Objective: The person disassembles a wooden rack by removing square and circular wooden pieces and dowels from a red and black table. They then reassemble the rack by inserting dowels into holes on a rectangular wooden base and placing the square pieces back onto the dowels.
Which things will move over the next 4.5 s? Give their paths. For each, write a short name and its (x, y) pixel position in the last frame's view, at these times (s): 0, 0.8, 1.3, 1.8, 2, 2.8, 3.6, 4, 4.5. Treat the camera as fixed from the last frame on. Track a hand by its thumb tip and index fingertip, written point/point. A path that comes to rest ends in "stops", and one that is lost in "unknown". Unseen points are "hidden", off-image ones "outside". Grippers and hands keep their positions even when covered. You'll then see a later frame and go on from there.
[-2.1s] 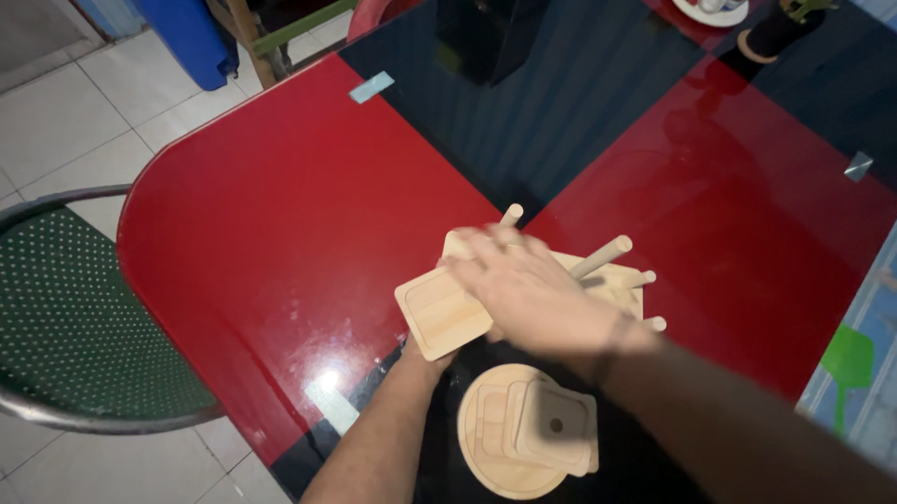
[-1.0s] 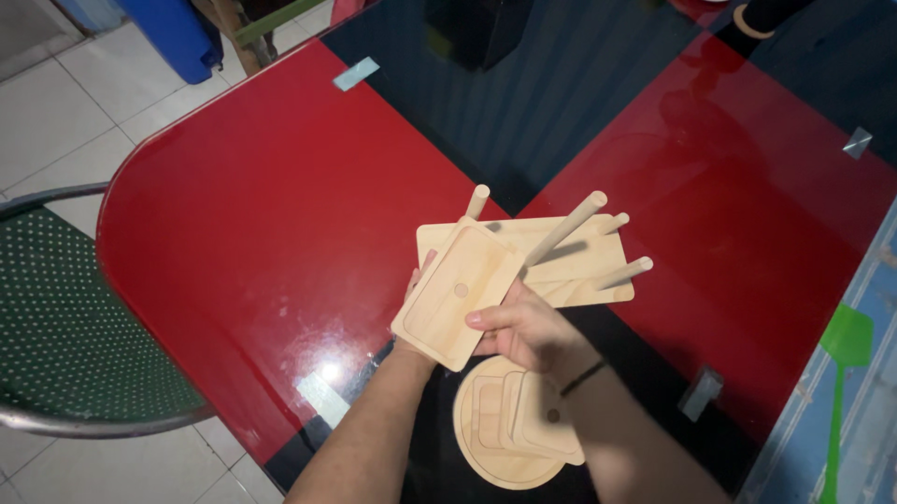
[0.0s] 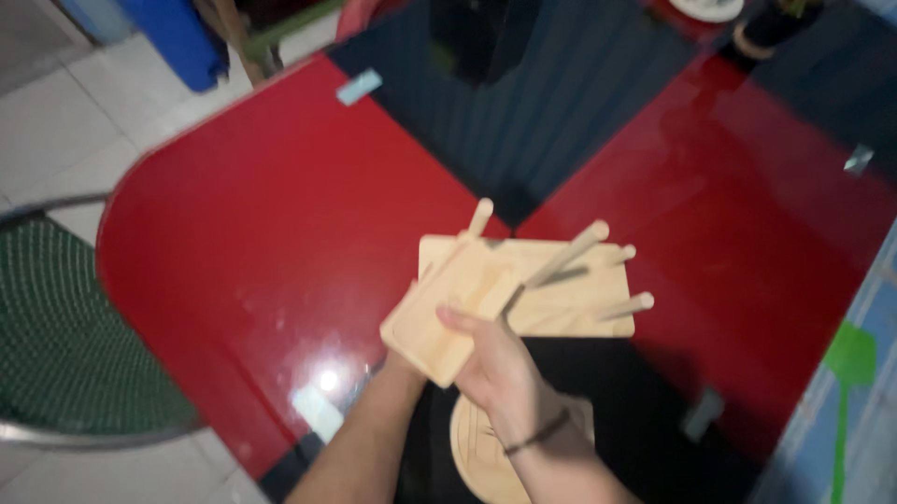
rectangular wooden tray: (451, 308) (449, 313) (451, 315) (453, 311) (454, 308) (429, 332) (452, 320) (383, 306) (507, 446)
left hand: (420, 275)/(460, 260) (416, 278)/(456, 264) (460, 311)/(445, 283) (457, 296)/(461, 277) (470, 310)/(464, 280) (449, 291)/(463, 274) (466, 304)/(445, 262) (464, 295)/(457, 271) (457, 321)/(462, 296)
right hand: (442, 308)/(445, 280) (442, 316)/(445, 280) (457, 333)/(434, 290) (398, 355)/(504, 269) (423, 359)/(497, 257) (486, 349)/(418, 288) (412, 300)/(501, 236) (412, 363)/(409, 236) (535, 487)/(501, 379)

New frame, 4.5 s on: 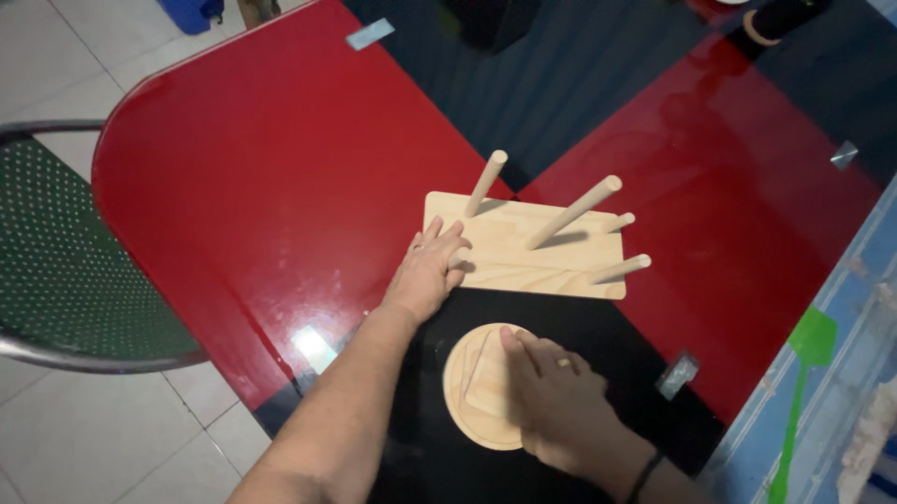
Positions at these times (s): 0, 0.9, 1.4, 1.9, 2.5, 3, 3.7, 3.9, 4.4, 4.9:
rectangular wooden tray: (502, 385) (549, 416) stops
wooden rack base with pegs: (524, 246) (514, 241) (518, 169) (524, 183) (531, 204) (522, 201) (523, 195) (520, 198) stops
medium wooden dowel: (485, 183) (490, 186) (515, 202) (512, 258) (515, 283) (541, 281) (552, 308) (576, 343) stops
left hand: (459, 275)/(466, 251) (430, 220)/(410, 205) (452, 195)/(443, 190) (507, 198)/(478, 195) (516, 216)/(509, 212) (506, 210)/(492, 212) (492, 219)/(481, 206) (492, 218)/(484, 206) (489, 210)/(477, 194) (482, 224)/(483, 202)
right hand: (523, 426)/(501, 326) (480, 181)/(488, 168) (509, 222)/(532, 225) (491, 257)/(512, 266) (498, 262)/(502, 306) (497, 274)/(520, 276) (522, 317)/(524, 289) (535, 294)/(541, 275) (524, 246)/(545, 250) (519, 235)/(535, 266)

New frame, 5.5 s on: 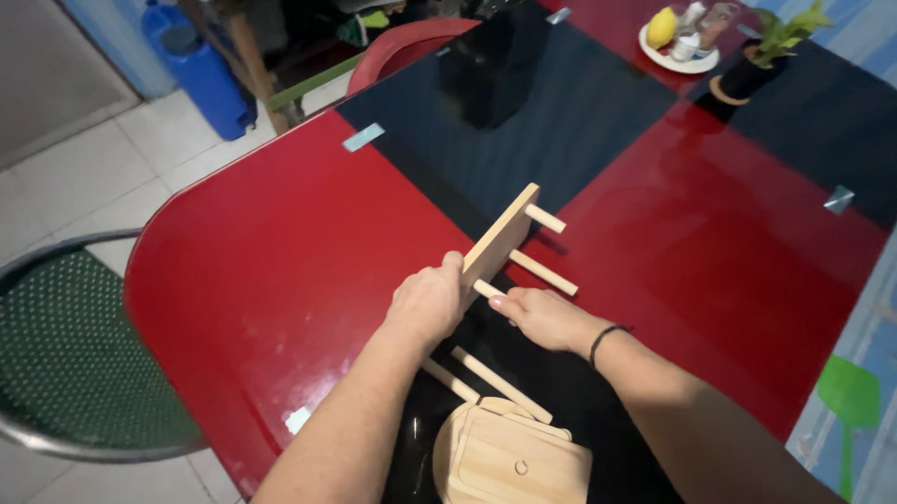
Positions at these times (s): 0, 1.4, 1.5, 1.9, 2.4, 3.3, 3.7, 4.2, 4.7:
wooden rack base with pegs: (481, 263) (445, 249) (452, 244) (497, 232) (483, 219) (491, 245) (479, 246) (476, 213) (423, 293)
short wooden dowel: (451, 381) (429, 354) (430, 354) (452, 355) (486, 350) stops
left hand: (460, 285)/(450, 273) (439, 257)/(415, 250) (447, 259)/(425, 255) (475, 253)/(454, 251) (461, 241)/(442, 250) (490, 235)/(485, 192) (485, 251)/(487, 204) (491, 204)/(480, 140) (472, 190)/(447, 165)
right hand: (494, 300)/(516, 321) (447, 355)/(465, 348) (451, 353)/(467, 346) (473, 347)/(481, 353) (518, 277)/(506, 279) (530, 243)/(530, 251) (491, 225)/(470, 256) (507, 218)/(519, 168) (521, 254)/(544, 243)

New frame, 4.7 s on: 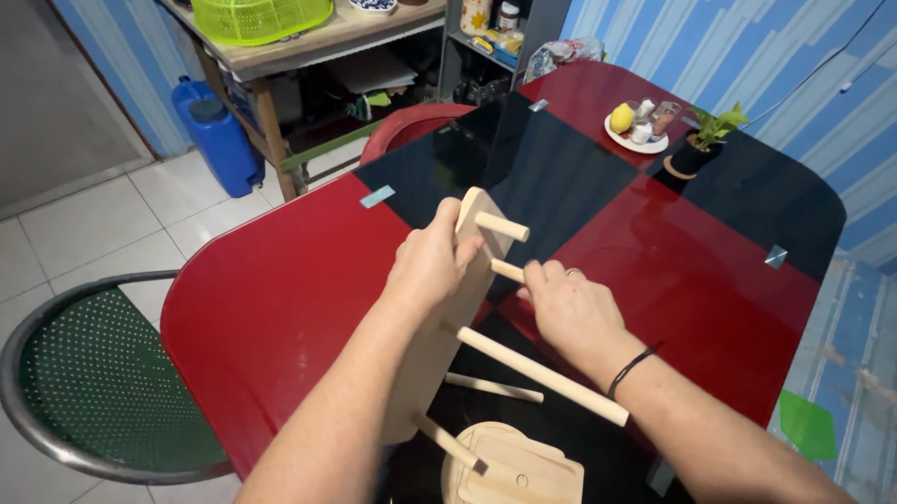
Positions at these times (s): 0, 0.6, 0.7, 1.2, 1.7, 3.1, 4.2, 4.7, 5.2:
wooden rack base with pegs: (439, 325) (437, 354) (433, 356) (421, 359) (425, 352) (437, 338) (384, 326) (401, 353) (367, 369)
left hand: (481, 239)/(461, 219) (469, 273)/(444, 262) (463, 284)/(434, 273) (445, 309)/(426, 293) (440, 307)/(430, 298) (466, 261)/(443, 258) (409, 202)/(428, 275) (429, 239)/(441, 283) (375, 314)/(393, 328)
right hand: (521, 293)/(540, 285) (483, 328)/(505, 327) (480, 329)/(502, 328) (469, 336)/(492, 333) (468, 339)/(487, 341) (482, 298)/(498, 277) (459, 350)/(481, 392) (431, 382)/(456, 398) (418, 392)/(439, 361)

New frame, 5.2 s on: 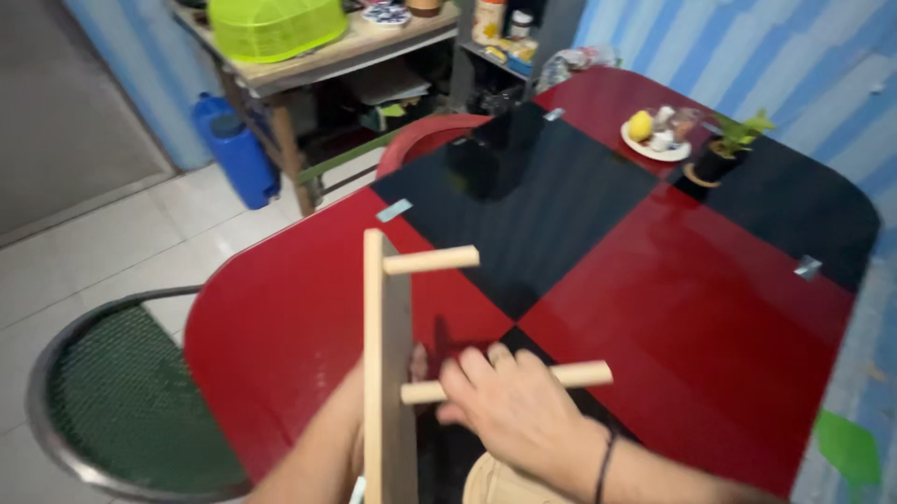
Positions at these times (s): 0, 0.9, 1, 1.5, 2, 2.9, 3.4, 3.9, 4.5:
wooden rack base with pegs: (390, 385) (405, 490) (406, 488) (427, 494) outside outside outside outside outside
short wooden dowel: (430, 260) (430, 260) (430, 260) (471, 393) (472, 392) (434, 401) (430, 403) (427, 405) (442, 404)
left hand: (395, 330)/(414, 344) (411, 433)/(403, 473) (394, 415)/(401, 470) (407, 393)/(457, 405) (421, 342)/(450, 339) (394, 339)/(407, 367) (391, 350)/(401, 380) (390, 353)/(400, 378) (414, 349)/(423, 373)
right hand: (443, 413)/(462, 381) outside (488, 473)/(496, 442) (452, 408)/(464, 435) (459, 428)/(481, 431) (415, 415)/(425, 416) (409, 421)/(424, 421) (410, 411)/(419, 411) (444, 432)/(448, 415)

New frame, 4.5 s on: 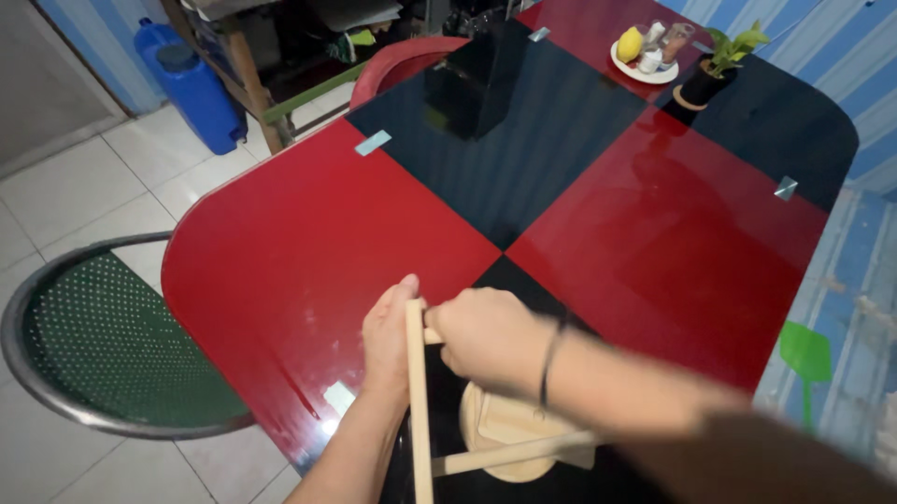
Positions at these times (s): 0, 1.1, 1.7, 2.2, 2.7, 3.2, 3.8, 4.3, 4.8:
wooden rack base with pegs: (421, 431) (412, 434) (417, 445) (402, 451) (384, 407) (354, 351) (424, 338) (470, 364) (411, 428)
short wooden dowel: (440, 336) (507, 324) (648, 221) (648, 221) (648, 221) (648, 221) (597, 228) (521, 328) (499, 343)
left hand: (412, 278)/(423, 301) (378, 283)/(404, 319) (386, 294)/(403, 309) (370, 295)/(390, 320) (342, 290)/(367, 334) (302, 311)/(312, 306) (326, 216)/(377, 273) (360, 186)/(391, 251) (373, 211)/(386, 275)
right hand: (448, 355)/(451, 339) (500, 327)/(502, 311) (450, 484)/(474, 449) (448, 490)/(463, 467) (467, 462)/(475, 444) (605, 253)/(603, 237) (618, 235)/(613, 231) (544, 336)/(537, 327) (546, 385)/(524, 370)

